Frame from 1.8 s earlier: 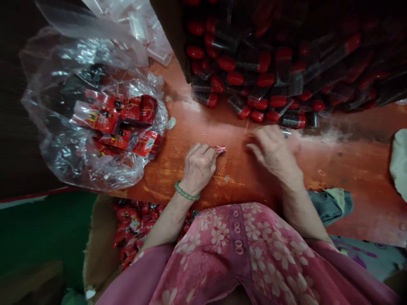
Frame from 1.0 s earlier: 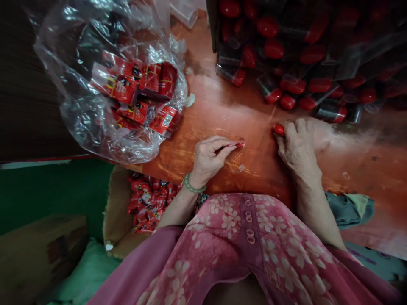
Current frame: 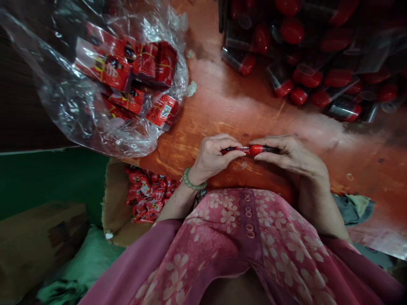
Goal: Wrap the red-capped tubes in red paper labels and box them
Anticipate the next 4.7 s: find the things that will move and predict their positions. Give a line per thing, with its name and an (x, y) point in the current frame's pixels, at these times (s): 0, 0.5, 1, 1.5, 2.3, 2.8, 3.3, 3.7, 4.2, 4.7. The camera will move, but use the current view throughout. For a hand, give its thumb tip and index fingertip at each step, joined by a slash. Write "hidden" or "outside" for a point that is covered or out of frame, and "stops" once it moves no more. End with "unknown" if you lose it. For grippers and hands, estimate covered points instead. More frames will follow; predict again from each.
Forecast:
red label sleeve: (238, 150) (235, 147) (236, 148) (236, 148) (246, 155) (237, 141) (218, 113) (219, 108) (212, 101) (210, 103)
red-capped clear tube: (262, 150) (261, 148) (257, 150) (255, 148) (258, 155) (253, 144) (237, 126) (234, 125) (228, 118) (233, 120)
left hand: (248, 154)/(244, 151) (247, 153)/(242, 150) (246, 152)/(243, 152) (248, 146)/(244, 149) (259, 152)/(249, 160) (244, 126)/(241, 126) (232, 118)/(231, 132) (238, 116)/(238, 122) (221, 105)/(227, 117) (227, 104)/(232, 109)
right hand: (255, 157)/(246, 149) (252, 155)/(243, 144) (248, 160)/(237, 149) (247, 158)/(244, 149) (257, 159)/(254, 150) (256, 145)/(254, 135) (241, 135)/(238, 120) (240, 137)/(240, 130) (234, 130)/(233, 121) (233, 130)/(232, 120)

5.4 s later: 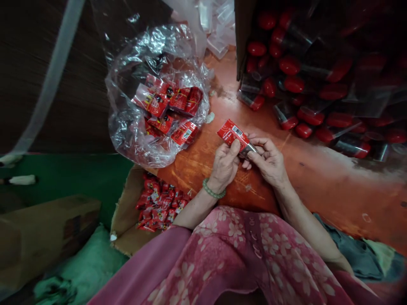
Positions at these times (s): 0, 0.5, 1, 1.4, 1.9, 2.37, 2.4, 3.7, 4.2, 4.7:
red label sleeve: (233, 136) (242, 145) (222, 167) hidden hidden hidden hidden hidden hidden hidden
red-capped clear tube: (242, 144) (246, 148) (222, 167) hidden hidden hidden hidden hidden hidden hidden
stack of red labels: (185, 133) (185, 133) (185, 133) (185, 133) (185, 133) (184, 131) (185, 130) (188, 138) (190, 136) (173, 136)
left hand: (242, 141)/(247, 146) (251, 151)/(252, 167) (228, 176)/(240, 174) (155, 216)/(138, 200) (189, 144)/(183, 126) (182, 143)/(178, 128) (182, 143)/(177, 127) (195, 147)/(188, 132) (190, 148)/(185, 130) (168, 150)/(169, 136)
right hand: (247, 154)/(250, 145) (249, 159)/(259, 154) (240, 179)/(244, 164) (239, 172)/(242, 163) (241, 170)/(242, 163) (238, 163)/(240, 159) (238, 161)/(240, 155) (231, 158)/(227, 161) unknown

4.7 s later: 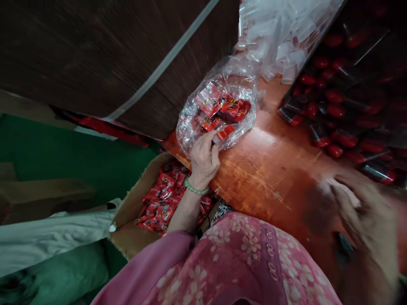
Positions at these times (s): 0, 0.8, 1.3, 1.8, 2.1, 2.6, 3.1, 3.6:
stack of red labels: (225, 132) (273, 166) (270, 159) (266, 160) (272, 163) (285, 173) (291, 180) hidden
left hand: (216, 143)/(218, 132) (269, 166)/(268, 161) (266, 148)/(272, 154) (251, 138)/(263, 155) (256, 138)/(264, 160) (281, 160)/(271, 167) (273, 141)/(269, 149) unknown
right hand: (327, 185)/(327, 174) (290, 133)/(278, 160) (289, 142)/(280, 157) (279, 134)/(267, 158) (284, 129)/(271, 157) (278, 135)/(277, 161) (300, 137)/(291, 167) unknown

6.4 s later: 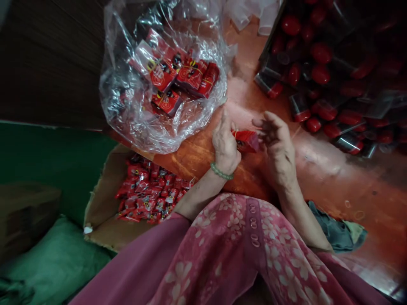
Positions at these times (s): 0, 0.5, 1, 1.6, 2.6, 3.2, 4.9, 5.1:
stack of red labels: (245, 141) (256, 138) (249, 149) (247, 150) (233, 150) (240, 152) (249, 148) (251, 149)
left hand: (218, 108)/(231, 130) (246, 138)/(246, 142) (249, 152)/(248, 141) (247, 157)/(247, 138) (243, 151)/(244, 141) (240, 151)/(242, 144) unknown
right hand: (271, 141)/(262, 112) (257, 128)/(252, 126) (245, 128)/(244, 122) (248, 150)/(250, 151) (240, 145)/(248, 147) (297, 148)/(302, 143) (289, 176)/(282, 169) (264, 162)/(259, 148)

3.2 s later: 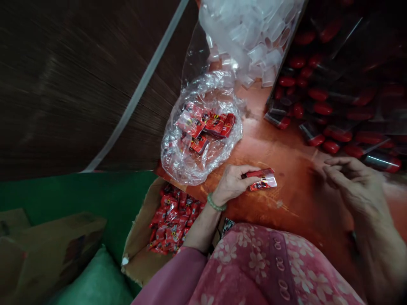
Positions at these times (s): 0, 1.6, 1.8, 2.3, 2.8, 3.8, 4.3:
stack of red labels: (262, 179) (270, 175) (272, 175) (271, 176) (266, 172) stops
red label sleeve: hidden hidden hidden hidden (277, 181) (274, 185) (278, 190)
red-capped clear tube: (312, 134) (312, 134) (312, 134) (312, 134) (312, 134) (308, 175) (300, 175)
right hand: (320, 171)/(325, 166) (319, 201)/(310, 194) (287, 188)/(280, 174) (280, 186)/(271, 184) (300, 159)/(294, 156) (304, 185)/(316, 160) (297, 182)/(305, 159)

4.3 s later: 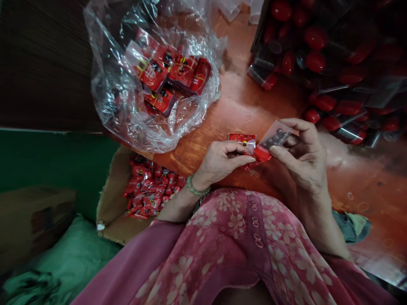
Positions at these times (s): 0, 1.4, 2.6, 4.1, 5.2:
red label sleeve: (249, 158) (251, 169) (247, 192) hidden hidden
red-capped clear tube: (272, 141) (267, 150) (250, 187) hidden hidden
grey-green cloth: (351, 227) (351, 227) (351, 227) hidden (333, 222)
left hand: (257, 160)/(251, 158) (266, 162)/(263, 170) (261, 187)/(258, 184) (248, 159)/(255, 144) (249, 149)/(250, 148)
right hand: (267, 149)/(280, 124) (267, 151)/(274, 144) (252, 182)/(250, 177) unknown

